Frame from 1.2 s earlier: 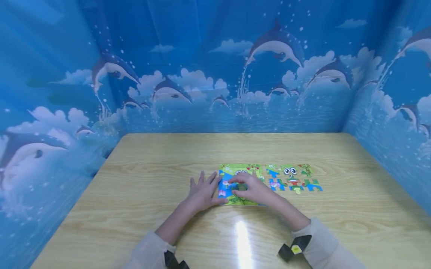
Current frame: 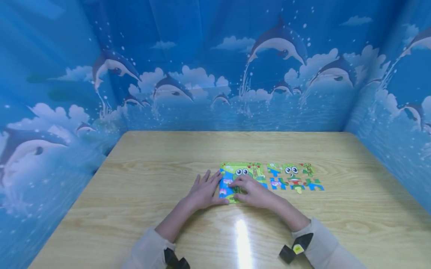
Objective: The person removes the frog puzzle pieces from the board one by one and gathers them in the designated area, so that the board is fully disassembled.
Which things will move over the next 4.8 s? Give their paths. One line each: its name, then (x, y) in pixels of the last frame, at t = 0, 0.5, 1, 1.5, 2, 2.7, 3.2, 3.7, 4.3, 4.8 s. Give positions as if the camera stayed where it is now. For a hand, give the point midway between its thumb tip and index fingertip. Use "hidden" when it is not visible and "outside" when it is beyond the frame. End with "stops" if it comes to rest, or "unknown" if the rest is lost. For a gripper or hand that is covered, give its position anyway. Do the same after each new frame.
blue puzzle corner piece with lotus and lily pad edge: (228, 195) (228, 195) (230, 193) (240, 185) (275, 188) (282, 199) stops
right hand: (231, 192) (231, 190) (231, 188) (245, 182) (276, 184) (284, 194) stops

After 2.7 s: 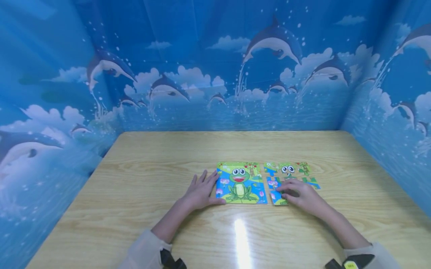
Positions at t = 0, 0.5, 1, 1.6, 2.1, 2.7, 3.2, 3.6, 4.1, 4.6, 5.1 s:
right hand: (280, 193) (281, 195) (281, 195) (280, 195) (280, 196) (280, 196) (279, 194) (261, 188) (242, 187) (242, 192) (243, 192)

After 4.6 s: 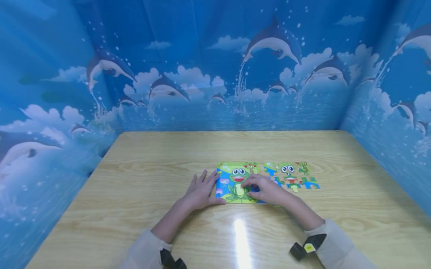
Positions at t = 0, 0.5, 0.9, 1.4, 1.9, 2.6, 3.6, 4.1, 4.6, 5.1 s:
puzzle piece with frog belly and legs: (240, 194) (239, 193) (240, 191) (242, 190) (258, 185) (293, 191) (298, 199) (299, 200) (299, 199) (295, 202)
right hand: (242, 192) (243, 192) (244, 190) (245, 187) (265, 184) (298, 190) (304, 198) (303, 198) (304, 193) (276, 183)

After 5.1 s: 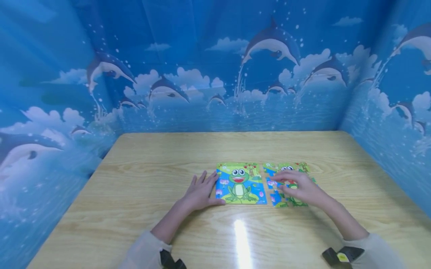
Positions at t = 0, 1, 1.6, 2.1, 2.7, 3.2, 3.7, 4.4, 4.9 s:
blue puzzle corner piece with frog foot and lotus: (258, 196) (258, 196) (257, 194) (256, 194) (257, 191) (256, 188) (276, 184) (310, 191) (318, 196)
right hand: (275, 183) (255, 190) (254, 195) (253, 191) (253, 184) (257, 180) (278, 176) (311, 180) (319, 184)

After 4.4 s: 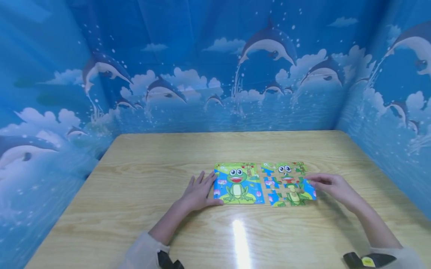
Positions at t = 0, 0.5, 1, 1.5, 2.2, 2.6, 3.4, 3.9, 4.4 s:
blue puzzle corner piece with frog foot and lotus: (307, 191) (315, 195) (315, 196) (317, 197) (317, 197) (317, 197) (318, 197) (317, 198) hidden
right hand: (308, 179) (315, 183) (315, 185) stops

